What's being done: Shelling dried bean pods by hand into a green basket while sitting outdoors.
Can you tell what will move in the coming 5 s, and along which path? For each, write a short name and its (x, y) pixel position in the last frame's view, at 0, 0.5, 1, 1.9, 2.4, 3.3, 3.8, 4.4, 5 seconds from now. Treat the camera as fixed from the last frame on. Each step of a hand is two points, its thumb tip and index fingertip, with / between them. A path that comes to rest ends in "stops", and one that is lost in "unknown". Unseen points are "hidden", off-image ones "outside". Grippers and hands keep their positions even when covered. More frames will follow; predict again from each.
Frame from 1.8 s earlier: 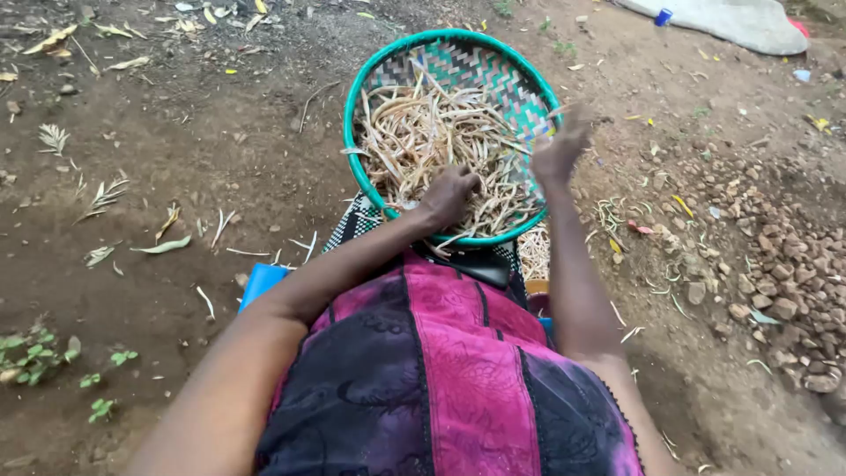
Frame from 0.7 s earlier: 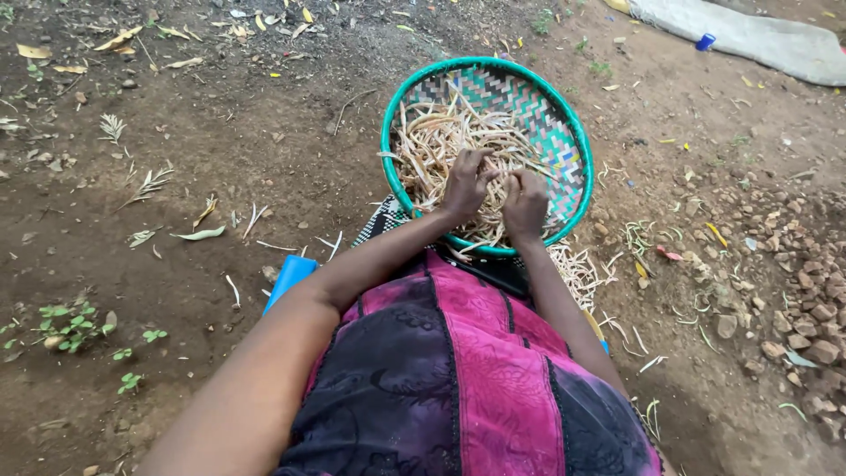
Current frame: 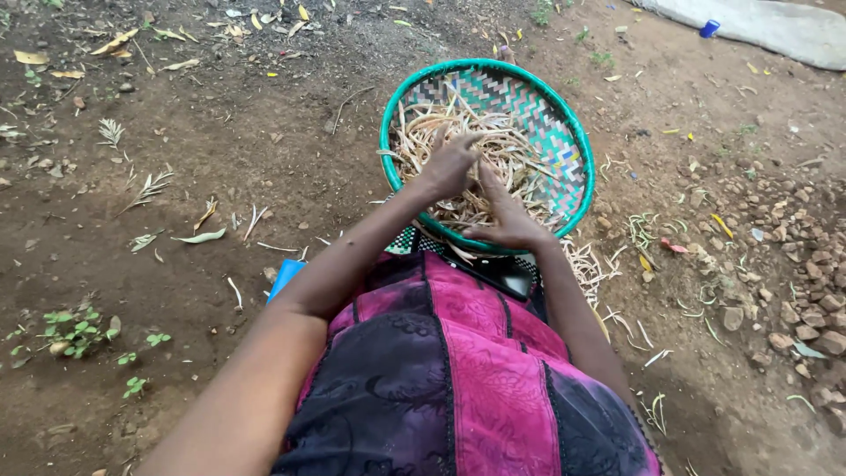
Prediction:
heap of dried bean pods: (463, 156) (466, 134) (477, 138) (474, 148) (479, 148) (484, 154) (477, 151) stops
dried bean pod: hidden hidden hidden hidden hidden hidden (500, 178) (508, 188) (481, 183)
left hand: (473, 183)/(486, 156) (410, 125)/(405, 125) (378, 175)/(383, 142) (405, 173)/(377, 144) (434, 261)/(429, 266) (460, 156)/(465, 158) (496, 170)/(494, 172) (501, 185)/(497, 175) (487, 166)/(487, 172)
right hand: (459, 236)/(477, 163) (438, 172)/(421, 131) (537, 111)/(543, 117) (504, 201)/(493, 197) (478, 230)/(488, 221) (543, 203)/(537, 192) (524, 181)/(513, 175) (502, 213)/(515, 210) (479, 190)/(478, 195)

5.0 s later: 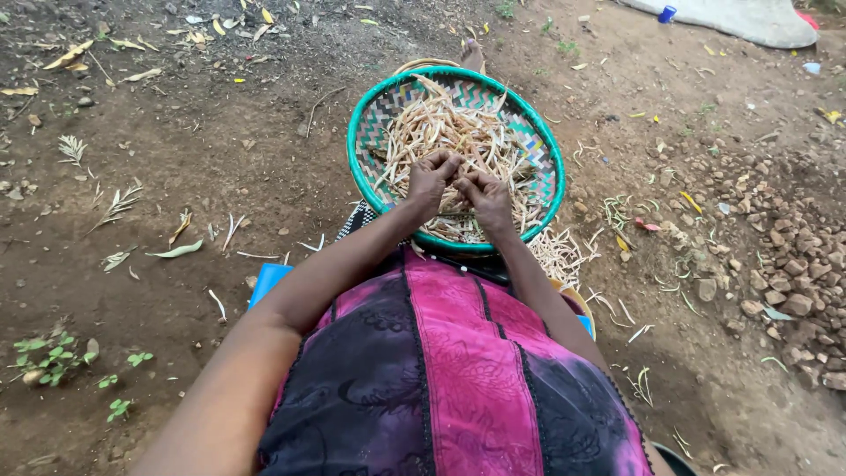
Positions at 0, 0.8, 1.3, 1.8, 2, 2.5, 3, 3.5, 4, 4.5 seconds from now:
dried bean pod: (457, 172) (464, 174) (465, 170) (463, 171) (464, 172) (468, 174) (464, 168) (469, 174) stops
left hand: (461, 155)/(463, 161) (469, 166)/(465, 167) (466, 165)/(467, 166) (465, 167)/(459, 170) (466, 167)/(465, 172) (472, 170)/(470, 180) (469, 171)/(463, 164) (467, 176)/(463, 174) (469, 187)/(474, 189) (474, 182)/(469, 182)
right hand: (456, 179)/(455, 184) (453, 179)/(458, 183) (468, 174)/(465, 183) (467, 170)/(471, 179) (467, 173)/(467, 182) (474, 168)/(469, 183) (464, 179)/(460, 176) (472, 180)/(469, 175) (479, 190)/(478, 188) (470, 183)/(468, 185)

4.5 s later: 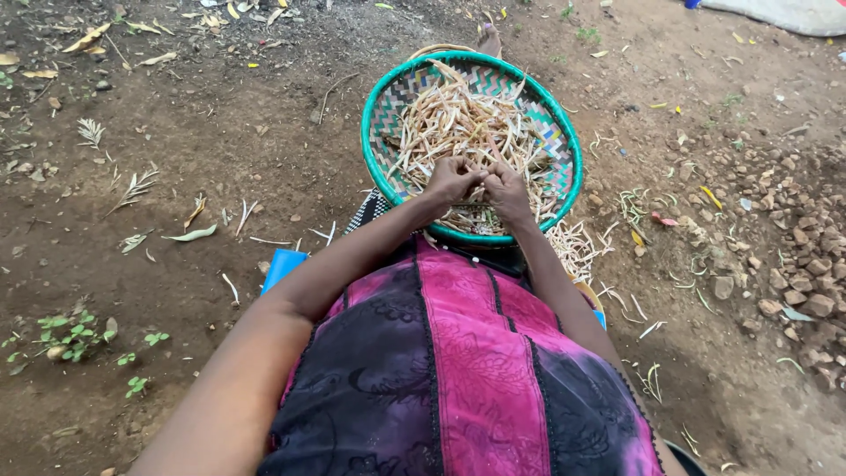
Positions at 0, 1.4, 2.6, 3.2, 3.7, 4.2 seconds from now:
dried bean pod: (484, 171) (646, 124) hidden hidden hidden hidden
dried bean pod: hidden hidden (479, 167) (536, 147) hidden hidden
left hand: (489, 173)/(483, 173) (464, 161)/(478, 149) (481, 161)/(480, 163) (480, 172)/(474, 165) (459, 187)/(461, 171) (460, 159)/(454, 136)
right hand: (485, 174)/(483, 175) (633, 139)/(663, 122) (481, 171)/(474, 183) (536, 145)/(527, 148) (497, 185)/(489, 174) (498, 174)/(501, 172)

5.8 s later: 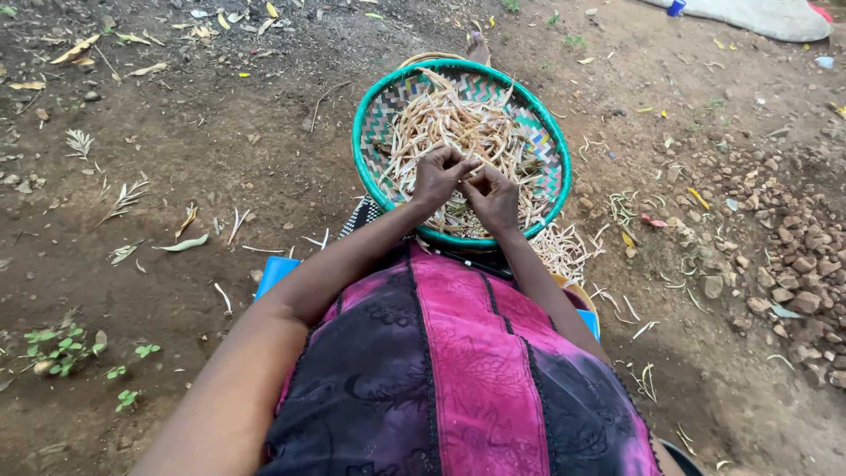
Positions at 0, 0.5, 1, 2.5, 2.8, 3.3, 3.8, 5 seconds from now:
left hand: (478, 160)/(467, 165) (477, 162)/(477, 162) (477, 165)/(479, 167) (469, 165)/(471, 173) (465, 158)/(464, 157) (476, 163)/(469, 158) (479, 177)/(476, 167) (430, 140)/(442, 147)
right hand: (460, 181)/(466, 183) (471, 171)/(467, 169) (479, 170)/(475, 174) (479, 169)/(479, 174) (481, 173)/(486, 169) (471, 173)/(469, 173) (489, 166)/(482, 172) (474, 184)/(476, 181)

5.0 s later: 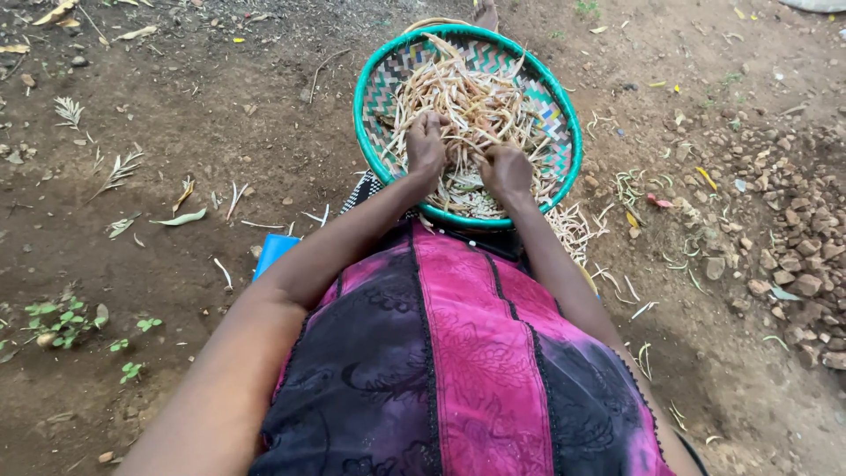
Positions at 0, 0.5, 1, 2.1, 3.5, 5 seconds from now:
left hand: (436, 115)/(449, 123) (476, 136)/(472, 136) (479, 137)/(478, 136) (495, 145)/(490, 139) (441, 114)/(429, 109) (474, 121)/(472, 123)
right hand: (480, 162)/(482, 159) (467, 149)/(474, 143) (475, 153)/(471, 156) (488, 149)/(485, 150) (443, 175)/(444, 171) (475, 137)/(473, 143)

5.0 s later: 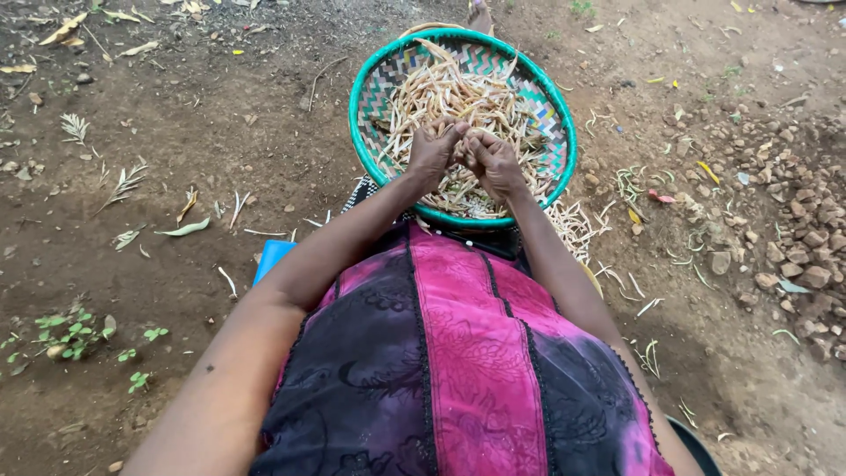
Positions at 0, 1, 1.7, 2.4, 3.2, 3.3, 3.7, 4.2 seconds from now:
dried bean pod: (465, 135) (472, 135) (468, 140) (478, 139) (473, 142) (474, 145) (477, 149) (470, 143)
left hand: (467, 122)/(466, 124) (477, 130)/(473, 129) (480, 136)/(470, 128) (489, 135)/(485, 122) (472, 151)/(475, 158) (478, 153)/(478, 160) (478, 158)/(473, 159) (473, 142)/(465, 155)
right hand: (469, 138)/(467, 144) (473, 145)/(468, 149) (467, 152)/(464, 148) (476, 149)/(472, 153) (473, 143)/(475, 145) (479, 142)/(477, 147) (486, 145)/(479, 152) (469, 150)/(467, 142)

